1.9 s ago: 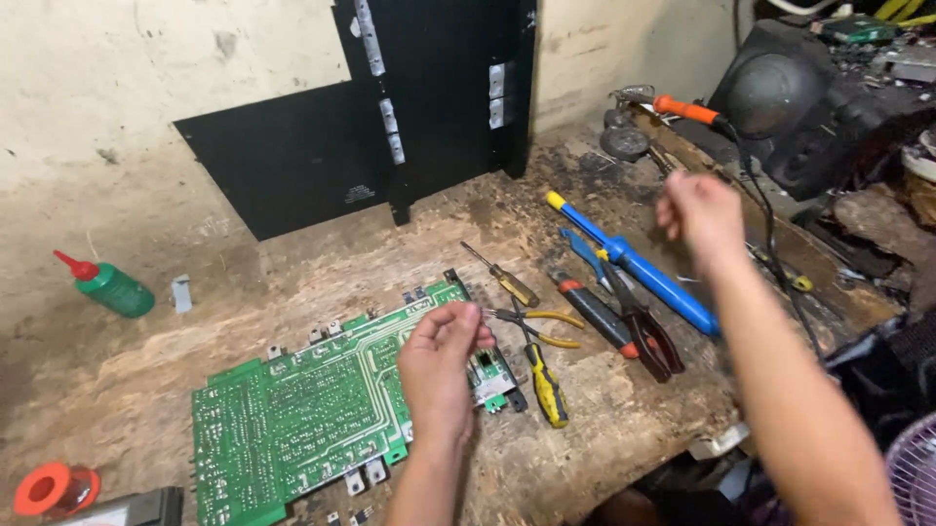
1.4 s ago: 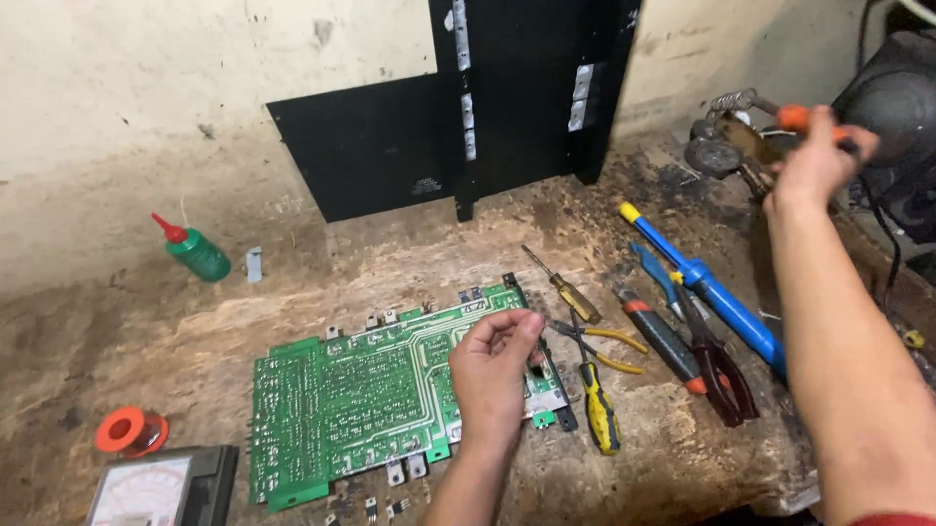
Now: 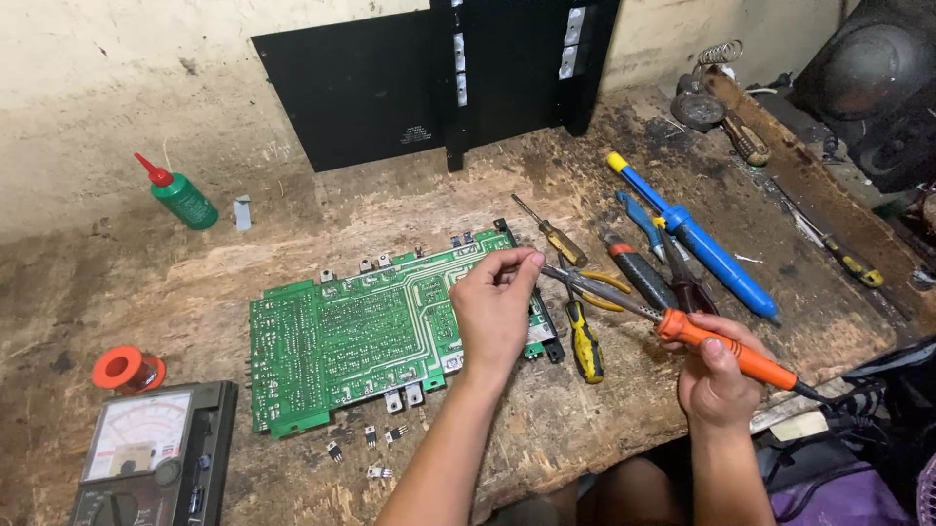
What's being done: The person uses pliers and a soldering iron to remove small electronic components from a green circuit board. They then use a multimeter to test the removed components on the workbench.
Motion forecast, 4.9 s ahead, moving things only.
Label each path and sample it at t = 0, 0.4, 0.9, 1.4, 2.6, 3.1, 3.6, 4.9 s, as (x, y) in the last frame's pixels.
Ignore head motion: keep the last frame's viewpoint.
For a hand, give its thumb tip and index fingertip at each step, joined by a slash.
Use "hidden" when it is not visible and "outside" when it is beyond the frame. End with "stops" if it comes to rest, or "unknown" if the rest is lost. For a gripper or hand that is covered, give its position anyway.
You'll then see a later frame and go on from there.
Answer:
orange-handled soldering iron: (680, 327) (680, 327) (700, 323) (857, 427) (665, 399) (683, 392) (853, 426) (711, 402)
small three-legged transistor: (540, 262) (541, 261) (540, 260) (540, 264) (569, 275) (570, 273) (573, 272) (586, 283)
left hand: (539, 260)/(537, 252) (540, 261)/(538, 253) (539, 259)/(538, 250) (534, 259)/(532, 255) (559, 271)/(557, 269) (555, 273)/(556, 268) (560, 274)/(562, 270) (577, 281)/(572, 276)
right hand: (709, 342)/(700, 324) (708, 343)/(696, 322) (729, 342)/(722, 325) (827, 447)/(854, 432) (647, 438)/(662, 412) (661, 426)/(677, 403) (825, 450)/(848, 432) (712, 443)/(716, 412)

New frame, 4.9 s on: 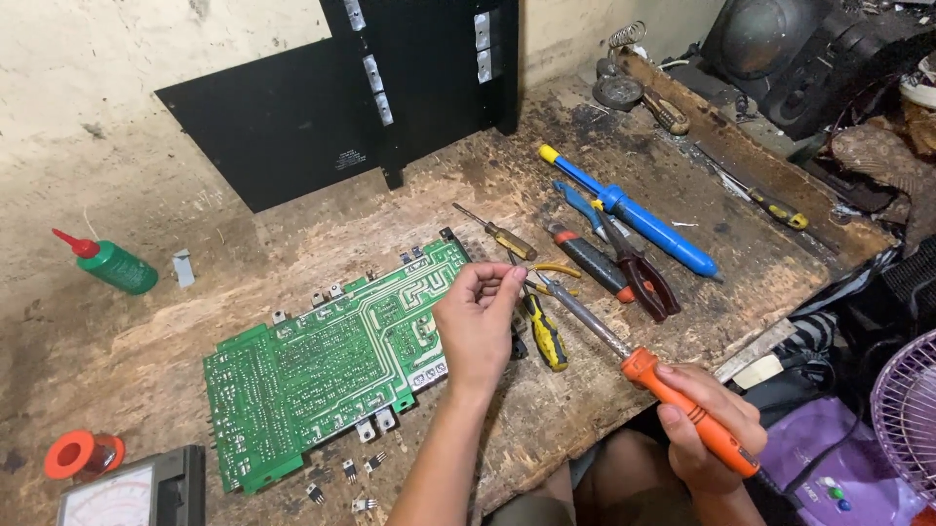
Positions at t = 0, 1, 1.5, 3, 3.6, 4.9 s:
orange-handled soldering iron: (643, 367) (647, 363) (766, 345) (653, 41) stops
long-nose pliers with dark red handles: (635, 264) (635, 264) (635, 264) (627, 241) (624, 294) (589, 327)
small three-legged transistor: (528, 275) (533, 277) (522, 268) (493, 253) (505, 260) (510, 258)
left hand: (519, 275)/(514, 271) (529, 283)/(524, 275) (514, 270)/(513, 263) (489, 264)/(487, 249) (501, 264)/(493, 255) (505, 264)/(506, 245)
right hand: (668, 404)/(668, 374) (672, 396)/(675, 371) (749, 375)/(774, 352) (609, 285)/(611, 247) (602, 313)/(628, 308) (593, 348)/(588, 350)

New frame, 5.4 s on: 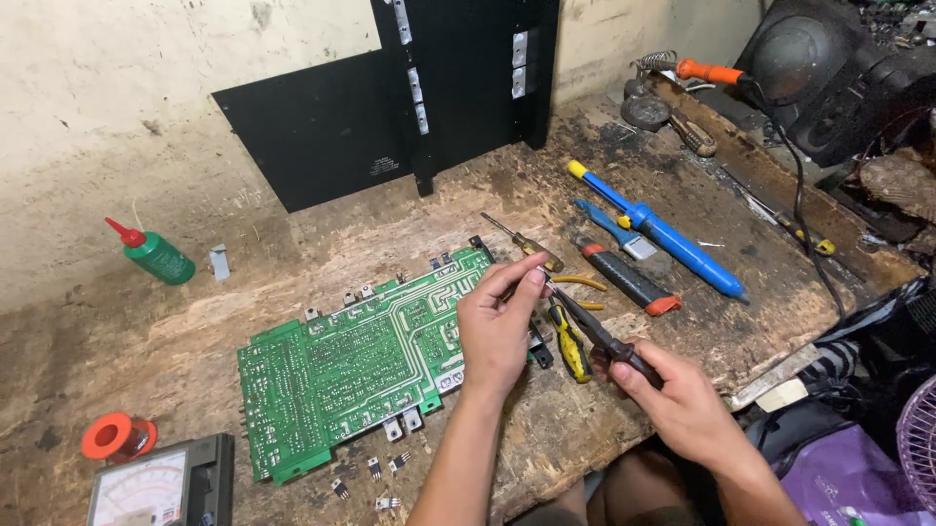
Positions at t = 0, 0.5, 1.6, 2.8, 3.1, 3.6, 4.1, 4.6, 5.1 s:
long-nose pliers with dark red handles: (614, 348) (614, 345) (608, 366) (602, 370) (601, 371) (602, 372) (623, 354) (632, 321) (634, 319)
small three-legged transistor: (546, 273) (549, 273) (546, 277) (540, 279) (540, 279) (541, 280) (523, 275) (561, 299) (600, 323)
left hand: (541, 274)/(544, 254) (547, 277)/(548, 255) (545, 279)/(555, 274) (536, 280)/(548, 272) (534, 279)/(553, 274) (534, 279)/(555, 276) (511, 268)/(531, 264) (579, 298)/(581, 289) (595, 324)/(597, 310)
right hand: (614, 369)/(604, 369) (615, 366)/(620, 378) (613, 385)/(591, 389) (601, 390)/(597, 403) (604, 389)/(586, 399) (608, 389)/(584, 401) (623, 378)/(612, 385) (637, 334)/(627, 319) (600, 340)/(596, 347)

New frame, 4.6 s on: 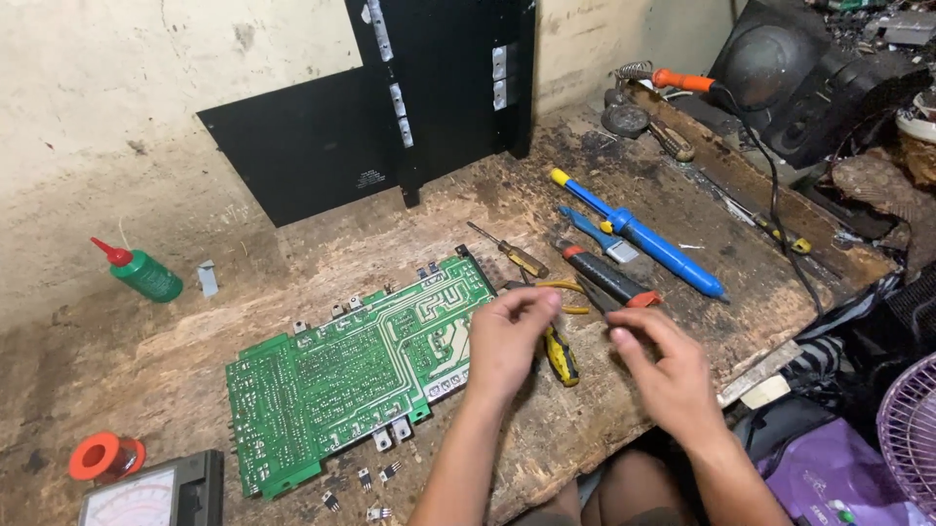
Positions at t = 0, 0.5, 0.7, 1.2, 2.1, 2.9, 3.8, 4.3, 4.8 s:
black and orange utility knife: (608, 276) (608, 276) (608, 276) (600, 282) (566, 417) (605, 361) (554, 298) stops
small three-legged transistor: (542, 302) (580, 326) hidden hidden (500, 402) hidden (441, 450) stops
left hand: (559, 301)/(561, 292) (575, 326)/(577, 312) (544, 356)/(544, 347) (503, 451)/(498, 445) (495, 415)/(467, 400) (465, 450)/(467, 438) outside outside outside
right hand: (617, 334)/(608, 320) (583, 342)/(579, 348) (588, 352)/(583, 342) (597, 291)/(602, 256) (545, 429)/(531, 392) (587, 363)/(582, 325) outside outside outside

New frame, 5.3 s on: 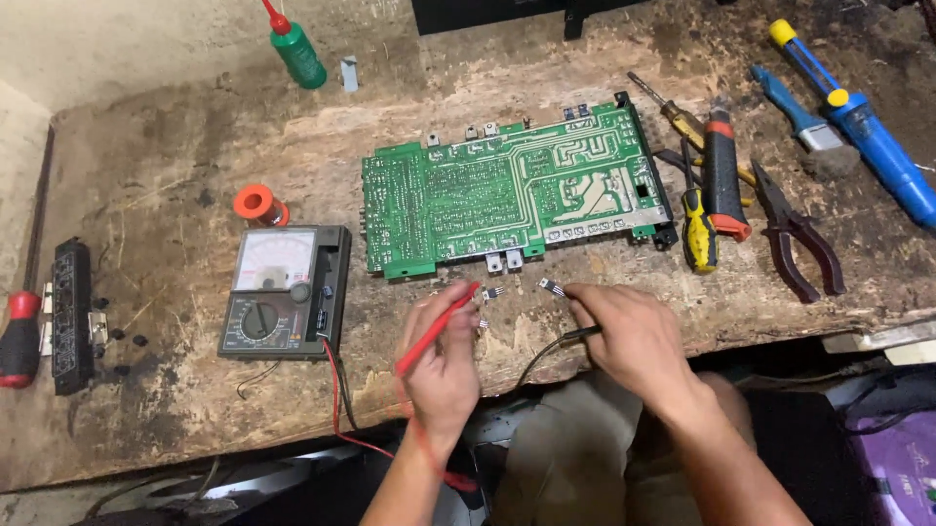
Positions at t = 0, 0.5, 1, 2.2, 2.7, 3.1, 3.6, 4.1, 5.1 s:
red multimeter probe: (436, 330) (511, 325) (511, 330) (498, 335) (502, 332) (508, 331) (509, 328) (509, 333) (525, 357)
black multimeter probe: (585, 332) (623, 327) (594, 315) (592, 311) (595, 313) (599, 314) (598, 313) (601, 316) (596, 305)
left hand: (463, 314)/(465, 284) (535, 322)/(537, 302) (541, 325)/(543, 311) (532, 324)/(537, 305) (532, 325)/(539, 311) (536, 325)/(540, 314) (536, 326)/(543, 309) (538, 325)/(544, 311) (539, 340)/(545, 319)

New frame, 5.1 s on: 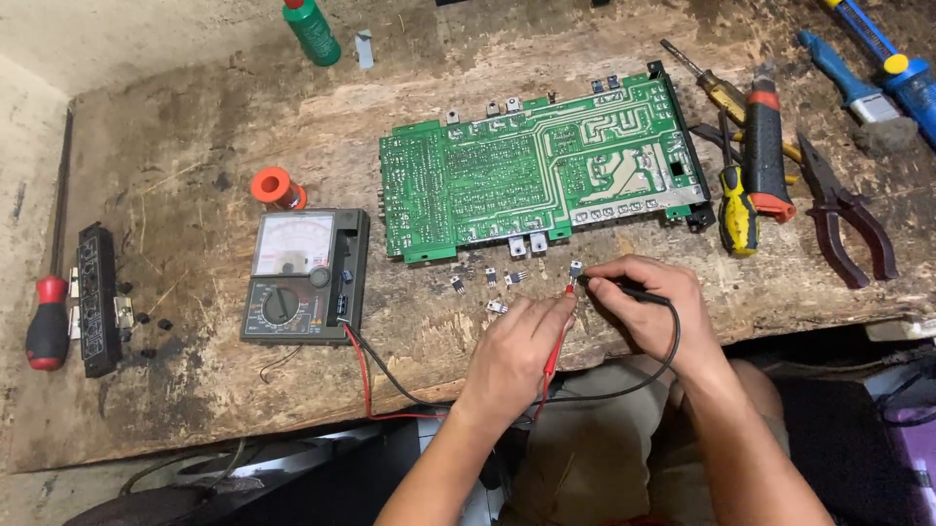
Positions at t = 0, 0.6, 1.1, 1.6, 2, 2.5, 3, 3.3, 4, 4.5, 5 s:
red multimeter probe: (557, 345) (545, 355) (400, 361) (521, 330) (528, 334) (542, 336) (539, 335) (541, 332) (540, 329) stops
left hand: (567, 326)/(573, 304) (562, 334)/(563, 315) (419, 335)/(411, 320) (542, 317)/(544, 298) (548, 321)/(555, 304) (554, 320)/(563, 304) (560, 321)/(563, 307) (557, 320)/(565, 307) (558, 319)/(564, 305) stops

